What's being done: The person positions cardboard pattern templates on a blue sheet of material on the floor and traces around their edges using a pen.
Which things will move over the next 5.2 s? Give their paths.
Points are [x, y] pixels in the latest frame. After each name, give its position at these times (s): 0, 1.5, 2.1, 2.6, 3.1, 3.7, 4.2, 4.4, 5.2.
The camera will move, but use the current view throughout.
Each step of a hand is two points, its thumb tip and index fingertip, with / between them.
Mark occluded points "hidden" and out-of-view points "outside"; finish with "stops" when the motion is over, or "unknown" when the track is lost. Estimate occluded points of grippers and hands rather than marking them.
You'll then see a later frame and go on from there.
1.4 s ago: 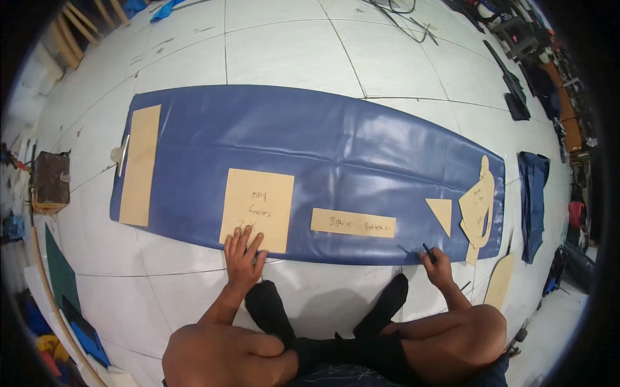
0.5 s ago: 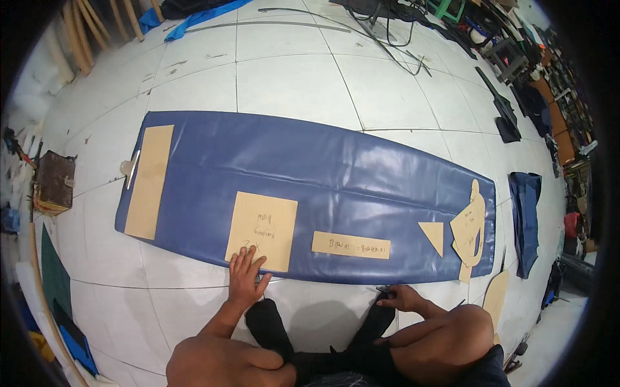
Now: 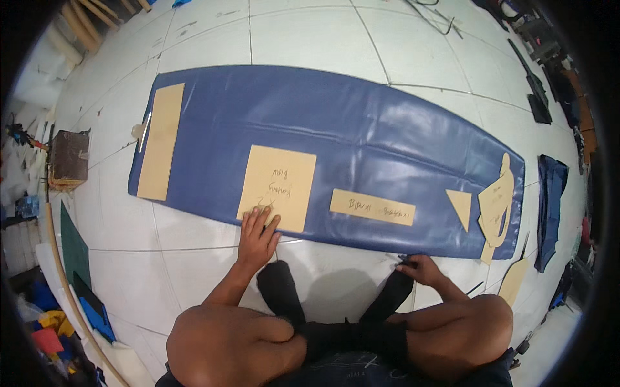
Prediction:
black pen: [406, 262] [405, 261] [404, 262] [401, 262] [402, 262] [403, 261] [408, 213] [398, 205] [350, 124]
narrow cardboard strip with writing: [373, 208] [373, 208] [373, 208] [373, 208] [373, 208] [373, 208] [373, 208] [368, 210] [318, 143]
right hand: [398, 269]/[404, 269] [399, 266]/[405, 271] [398, 266]/[405, 271] [396, 267]/[405, 271] [397, 265]/[404, 271] [397, 266]/[404, 271] [401, 233]/[408, 221] [398, 223]/[406, 205] [352, 136]/[355, 133]

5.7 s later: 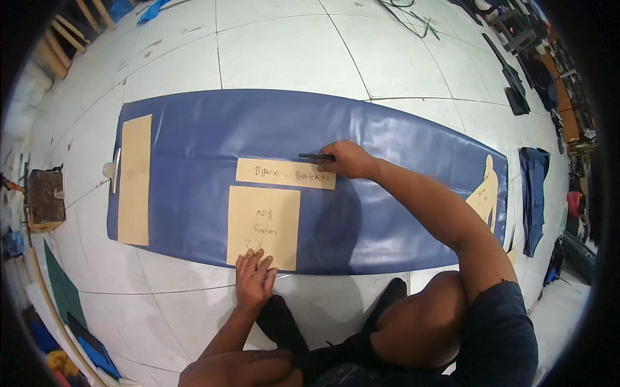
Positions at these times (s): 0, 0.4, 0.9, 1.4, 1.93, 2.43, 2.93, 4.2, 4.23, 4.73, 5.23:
black pen: [316, 157] [322, 149] [319, 149] [295, 157] [291, 168] [292, 164] [288, 169] [265, 165] [263, 161] [250, 167] [287, 136]
narrow cardboard strip with writing: [287, 173] [290, 152] [304, 132] [300, 134] [296, 144] [296, 144] [294, 142] [271, 137] [269, 135] [257, 138] [300, 110]
right hand: [321, 168]/[323, 163] [321, 163]/[323, 160] [308, 160]/[314, 164] [302, 165]/[301, 151] [298, 180]/[295, 162] [301, 175]/[298, 159] [297, 179]/[291, 162] [268, 175]/[266, 157] [266, 171]/[263, 154] [256, 179]/[254, 163] [282, 151]/[284, 134]

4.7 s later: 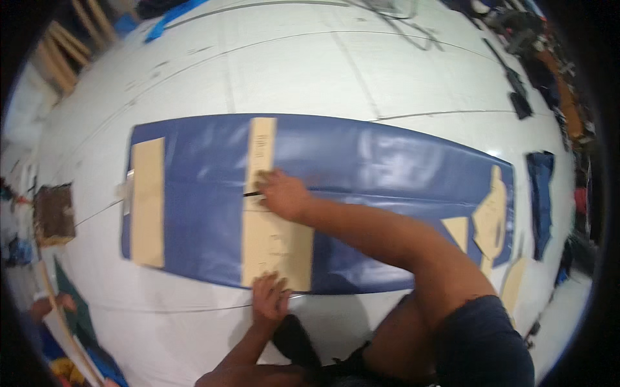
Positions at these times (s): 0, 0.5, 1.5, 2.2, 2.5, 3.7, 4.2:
black pen: [254, 193] [288, 162] [413, 241] [433, 229] [358, 242] [296, 290] [296, 290]
narrow cardboard strip with writing: [260, 164] [301, 135] [424, 219] [429, 228] stops
left hand: [286, 294]/[282, 283] [276, 292]/[272, 282] [280, 288]/[274, 276] stops
right hand: [260, 205]/[258, 189] [285, 177]/[286, 160] [413, 249]/[417, 234] [435, 234]/[439, 225] [367, 248]/[367, 237] [304, 292]/[305, 282] [303, 293]/[302, 282]

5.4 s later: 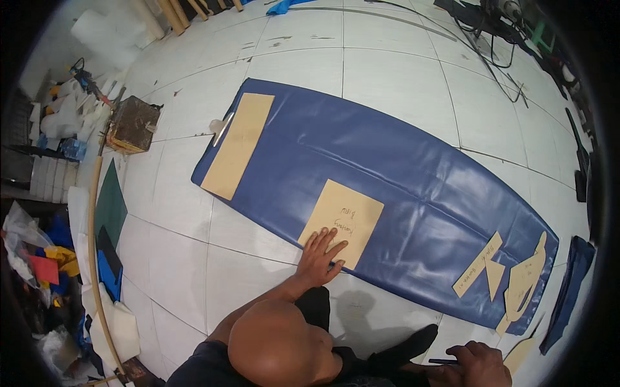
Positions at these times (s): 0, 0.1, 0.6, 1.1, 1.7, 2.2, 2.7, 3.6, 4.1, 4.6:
black pen: [444, 362] [442, 361] [361, 279] [346, 272] [343, 273] [342, 273] [343, 273] [346, 273] stops
long wide rectangular cardboard template: [237, 144] [237, 144] [237, 144] [237, 144] [289, 166] [300, 173] [305, 173] [285, 158] [267, 154] [267, 154]
left hand: [341, 261]/[346, 242] [341, 262]/[345, 242] [346, 260]/[341, 234] [288, 221]/[287, 204] [284, 226]/[282, 207] [293, 234]/[297, 218] [296, 235]/[300, 219] [270, 213]/[271, 199] [254, 209]/[255, 196] [256, 210]/[255, 197]
right hand: [449, 369]/[455, 352] [448, 368]/[453, 351] [364, 285]/[362, 263] [348, 278]/[345, 259] [346, 277]/[346, 258] [346, 277]/[344, 257] [348, 277]/[344, 259] [351, 277]/[346, 258] stops

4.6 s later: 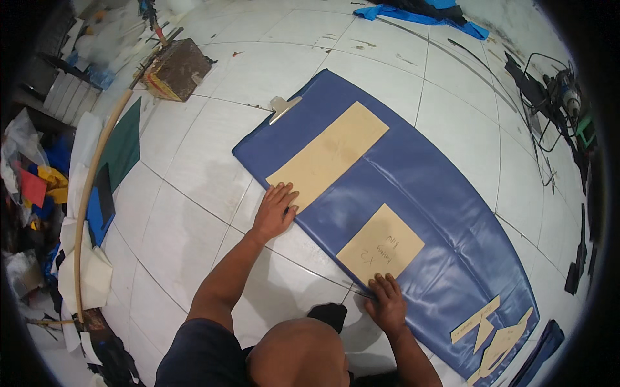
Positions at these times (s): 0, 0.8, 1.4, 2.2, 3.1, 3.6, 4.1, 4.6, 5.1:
black pen: [367, 296] [360, 294] [358, 293] [366, 295] [452, 306] [475, 325] [472, 329] hidden hidden
left hand: [293, 207]/[296, 193] [286, 204]/[290, 192] [288, 209]/[286, 192] [363, 280]/[370, 273] [380, 303]/[380, 275] [378, 298]/[379, 278] stops
right hand: [369, 302]/[372, 283] [361, 300]/[368, 282] [358, 297]/[367, 283] [360, 299]/[369, 280] [445, 306]/[453, 301] [461, 320]/[459, 330] stops

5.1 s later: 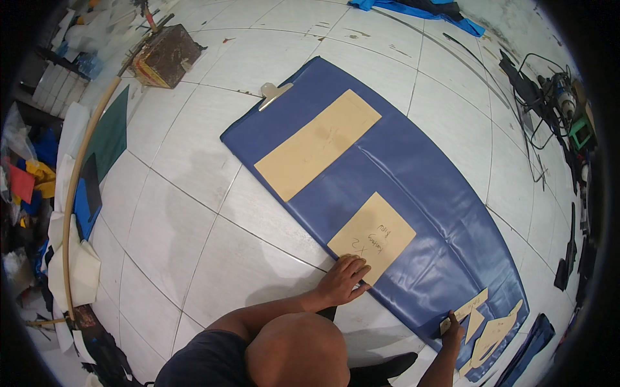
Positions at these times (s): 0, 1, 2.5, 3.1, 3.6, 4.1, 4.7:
black pen: hidden [390, 227] [473, 323] [483, 327] [487, 331] [525, 316] [516, 290]
narrow cardboard strip with writing: [466, 311] [379, 198] [260, 122] [265, 124] [256, 120] [400, 102] [561, 307]
left hand: [368, 286]/[369, 267] [324, 224]/[324, 214] [237, 137]/[235, 133] [239, 141]/[233, 137] [223, 136]/[223, 133] [315, 152]/[311, 138] [485, 287]/[490, 272]
right hand: [453, 310]/[450, 317] [368, 229]/[371, 222] [469, 331]/[474, 319] [475, 334]/[482, 324] [479, 341]/[488, 331] [512, 313]/[515, 325] [502, 289]/[495, 287]

